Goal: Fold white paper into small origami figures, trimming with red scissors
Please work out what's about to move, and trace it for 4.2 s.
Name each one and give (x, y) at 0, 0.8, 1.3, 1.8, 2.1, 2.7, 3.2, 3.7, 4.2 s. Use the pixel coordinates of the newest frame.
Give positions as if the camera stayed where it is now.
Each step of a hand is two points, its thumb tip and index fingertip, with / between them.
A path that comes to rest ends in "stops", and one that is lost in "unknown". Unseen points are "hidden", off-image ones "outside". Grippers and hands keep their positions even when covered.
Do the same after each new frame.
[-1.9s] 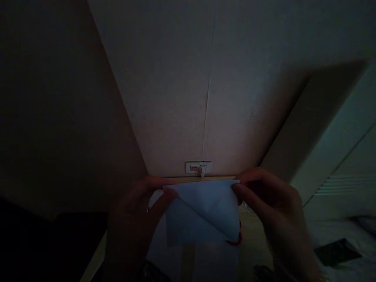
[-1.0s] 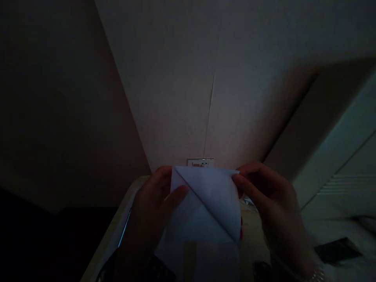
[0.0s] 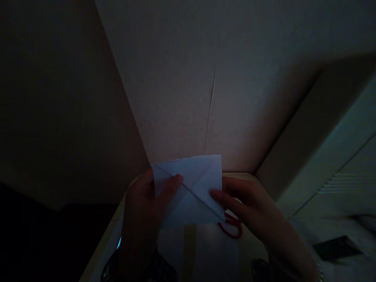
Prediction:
white creased origami paper: (189, 188) (208, 183) (204, 179) (205, 179) (205, 179) (202, 175) (207, 180) (212, 182) (207, 185)
left hand: (184, 172)/(177, 177) (154, 158)/(183, 165) (194, 186)/(188, 167) (189, 182)/(186, 167) (191, 182)/(190, 171) (188, 175)/(187, 171) (199, 182)/(184, 160) (198, 190)/(201, 180) (188, 180)/(188, 158)
right hand: (207, 190)/(210, 206) (242, 176)/(230, 169) (253, 163)/(244, 148) (233, 173)/(237, 163) (229, 174)/(229, 168) (226, 177)/(226, 176) (221, 174)/(224, 174) (225, 174)/(235, 147) (238, 180)/(231, 191)

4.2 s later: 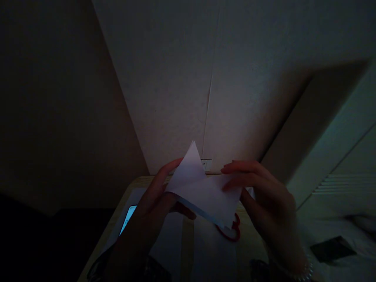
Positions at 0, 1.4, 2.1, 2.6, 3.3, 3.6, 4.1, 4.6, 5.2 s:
white creased origami paper: (204, 188) (201, 171) (207, 176) (202, 184) (196, 181) (203, 180) (209, 209) (199, 215) (217, 226)
left hand: (185, 183)/(185, 162) (176, 173)/(172, 179) (175, 175)/(176, 176) (191, 190)/(179, 165) (177, 178)/(165, 171) (175, 177)/(162, 177) (186, 185)/(185, 187) (189, 193)/(191, 194) (195, 192)/(191, 187)
right hand: (233, 183)/(227, 194) (210, 189)/(214, 195) (229, 171)/(229, 182) (221, 174)/(219, 176) (216, 180)/(215, 182) (216, 198)/(211, 171) (215, 183)/(213, 164) (218, 184)/(220, 193) (226, 183)/(229, 190)

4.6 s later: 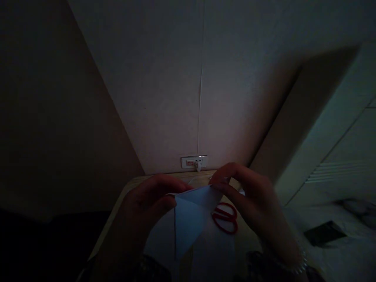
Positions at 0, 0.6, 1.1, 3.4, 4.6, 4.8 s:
white creased origami paper: (192, 213) (211, 224) (211, 226) (197, 173) (185, 180) (191, 183)
left hand: (181, 192)/(182, 192) (187, 190)/(182, 185) (182, 187)/(175, 191) (170, 174)/(173, 171) (166, 179)/(169, 164) (170, 182)/(175, 169)
right hand: (212, 180)/(214, 189) (219, 178)/(223, 185) (216, 179)/(219, 184) (214, 174)/(204, 165) (221, 176)/(215, 146) (224, 166)/(221, 146)

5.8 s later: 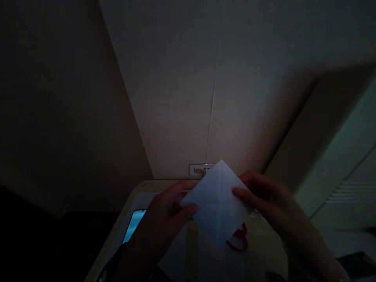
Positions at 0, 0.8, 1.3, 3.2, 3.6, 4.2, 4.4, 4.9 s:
white creased origami paper: (219, 202) (212, 213) (213, 219) (187, 221) (187, 223) (194, 208) (200, 190) (205, 199)
red-handled scissors: (236, 237) (236, 237) (236, 237) (240, 196) (241, 192) (256, 188) (263, 183) (261, 184)
left hand: (199, 203)/(202, 190) (196, 192)/(197, 191) (201, 197)/(204, 190) (169, 187)/(172, 187) (168, 191)/(170, 185) (187, 188)/(165, 160) (195, 186)/(176, 164) (203, 191)/(190, 189)
right hand: (230, 188)/(231, 193) (220, 207)/(221, 197) (221, 199)/(224, 204) (243, 209)/(233, 203) (240, 206)/(226, 200) (223, 203)/(239, 192) (230, 194)/(245, 186) (233, 193)/(243, 186)

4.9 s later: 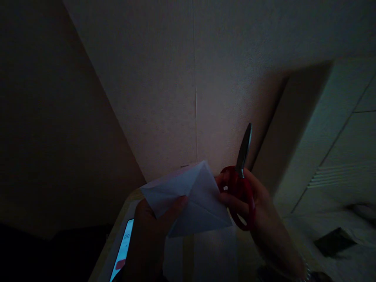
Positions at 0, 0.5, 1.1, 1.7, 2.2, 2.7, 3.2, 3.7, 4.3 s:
white creased origami paper: (190, 199) (194, 204) (196, 203) (209, 188) (214, 191) (209, 238) (209, 236) (192, 195) (201, 184)
red-handled scissors: (240, 179) (240, 179) (243, 179) (294, 182) (300, 191) (287, 229) (242, 189) (261, 168) (257, 168)
left hand: (188, 192)/(176, 191) (186, 187)/(182, 195) (174, 185)/(182, 190) (184, 226)/(206, 215) (171, 194)/(187, 185) (197, 201)/(198, 196) (196, 207)/(204, 207) (169, 204)/(178, 211) (171, 192)/(181, 185)
right hand: (213, 190)/(224, 182) (214, 196)/(224, 184) (214, 192)/(226, 182) (241, 187)/(256, 182) (243, 193)/(257, 188) (255, 230)/(251, 216) (216, 206)/(228, 188) (233, 182)/(237, 175) (227, 182)/(236, 174)

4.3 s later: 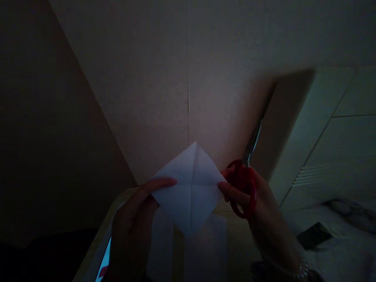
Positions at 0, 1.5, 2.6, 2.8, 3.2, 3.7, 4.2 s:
white creased origami paper: (192, 186) (198, 203) (163, 220) (172, 222) (180, 191) (158, 190) (163, 194)
red-handled scissors: (246, 169) (238, 176) (224, 196) (221, 200) (240, 179) (218, 179) (222, 182)
left hand: (161, 194)/(171, 186) (176, 194)/(163, 171) (141, 197)/(149, 192) (151, 200)/(171, 200) (160, 186)/(142, 163) (150, 182)/(142, 182) (154, 183)/(115, 159)
right hand: (217, 183)/(226, 175) (215, 191)/(227, 180) unknown

